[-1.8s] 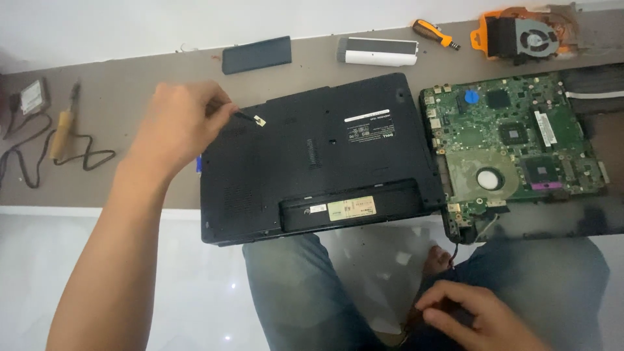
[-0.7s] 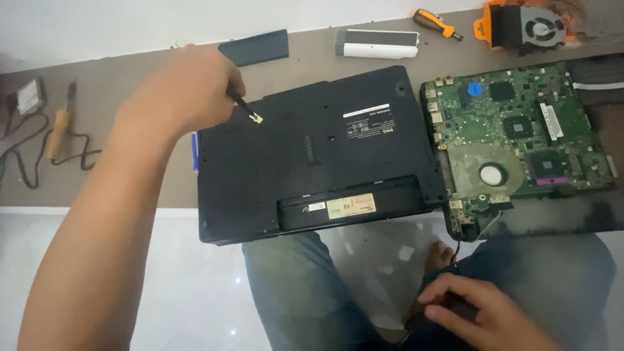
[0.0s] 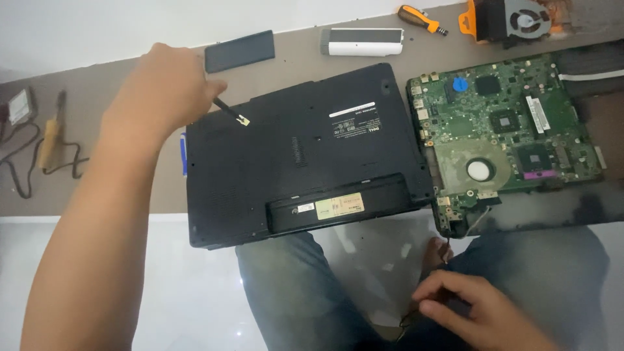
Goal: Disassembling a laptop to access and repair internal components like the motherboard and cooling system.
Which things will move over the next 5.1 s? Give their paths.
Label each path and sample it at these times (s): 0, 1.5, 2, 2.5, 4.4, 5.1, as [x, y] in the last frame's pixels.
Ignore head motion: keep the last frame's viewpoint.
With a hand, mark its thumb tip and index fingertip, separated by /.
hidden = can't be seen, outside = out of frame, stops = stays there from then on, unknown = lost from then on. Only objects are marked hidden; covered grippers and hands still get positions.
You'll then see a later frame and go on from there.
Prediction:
black tweezers: [224, 107] hidden [209, 113] [228, 105] hidden hidden
right hand: [421, 305]/[413, 306] [451, 320]/[441, 315] [451, 319]/[440, 312] [428, 305]/[419, 301] unknown

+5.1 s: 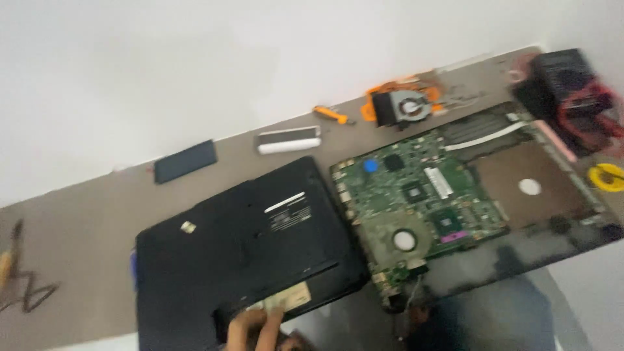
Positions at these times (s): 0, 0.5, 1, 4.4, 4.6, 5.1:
black Dell laptop: [249, 253] [243, 280] [171, 300] [172, 238] [189, 236] [189, 236]
blue-handled screwdriver: [134, 265] hidden hidden hidden hidden [296, 311]
left hand: [290, 332]/[280, 306] [240, 324]/[254, 275] outside/[188, 275] [173, 184]/[161, 181] [217, 224]/[216, 220] [304, 299]/[298, 281]

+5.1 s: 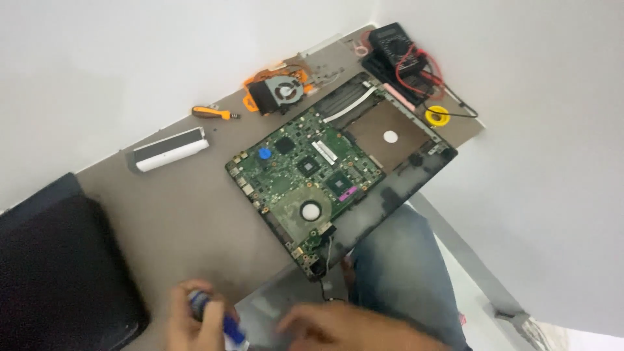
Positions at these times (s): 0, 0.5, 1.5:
opened laptop with exposed green motherboard: [339, 171] [339, 172] [358, 163]
blue-handled screwdriver: [222, 322] [293, 319] [319, 301]
left hand: [221, 306]/[210, 290] [299, 268]/[302, 283] [312, 289]/[307, 279]
right hand: [294, 345]/[281, 333] [357, 226]/[355, 254] [408, 279]/[390, 282]

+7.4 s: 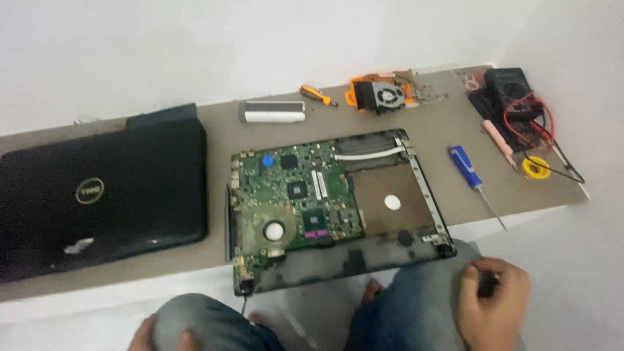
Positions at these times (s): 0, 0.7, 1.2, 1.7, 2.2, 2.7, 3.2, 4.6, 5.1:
left hand: [194, 327]/[162, 309] outside/[161, 323] outside/[167, 325] [181, 349]/[170, 328] [176, 349]/[163, 331] [181, 347]/[173, 330] [187, 347]/[170, 342] unknown
right hand: [474, 271]/[480, 267] [488, 298]/[488, 293] [478, 311]/[477, 305] [475, 302]/[469, 295] [479, 303]/[475, 295] [467, 289]/[463, 284] [462, 285]/[458, 279] [417, 271]/[434, 260] [428, 273]/[445, 266]

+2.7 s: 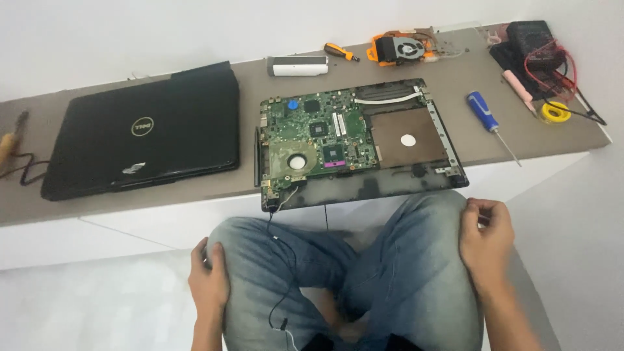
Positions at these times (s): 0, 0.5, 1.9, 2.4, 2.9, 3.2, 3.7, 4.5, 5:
white and grey cleaning brush: [298, 66] [298, 66] [298, 66] [298, 66] [298, 66] [298, 66] [307, 64] [315, 70] [336, 55]
left hand: [214, 246]/[207, 240] [218, 255]/[203, 257] unknown
right hand: [473, 207]/[470, 205] [469, 209]/[466, 207] [429, 221]/[448, 213] [439, 217]/[457, 215] [422, 217]/[459, 216] [421, 218]/[455, 222] [426, 218]/[461, 220] [426, 206]/[455, 202] [425, 206]/[454, 199]

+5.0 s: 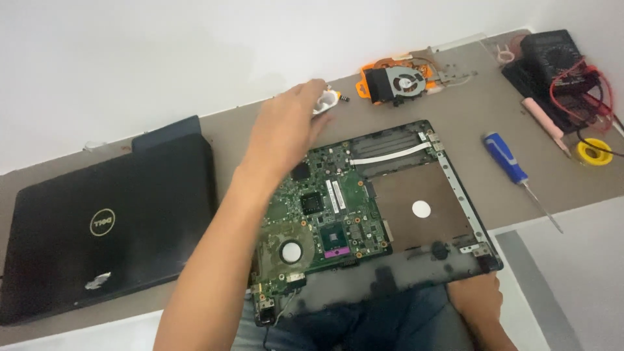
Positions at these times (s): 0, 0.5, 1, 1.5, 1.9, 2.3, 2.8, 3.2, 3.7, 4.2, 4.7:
white and grey cleaning brush: [324, 102] [336, 145] [342, 180] [341, 221] [312, 212] [288, 203] [275, 196] [242, 206] [175, 212] [156, 224] [156, 224]
left hand: [337, 118]/[329, 102] [361, 163]/[351, 144] [373, 200]/[365, 175] [369, 234]/[359, 209] [341, 218]/[326, 195] [305, 202]/[293, 183] [291, 192]/[276, 176] [260, 201]/[242, 191] [180, 170]/[156, 189] [235, 250]/[233, 229] [334, 330]/[301, 259]
right hand: [448, 271]/[480, 252] [454, 270]/[472, 256] [451, 276]/[477, 268] [447, 277]/[474, 273] [448, 290]/[477, 286] [453, 282]/[484, 280] [452, 278]/[469, 267] [448, 275]/[479, 271] [445, 272]/[482, 271] [445, 270]/[482, 271] [450, 277]/[483, 272]

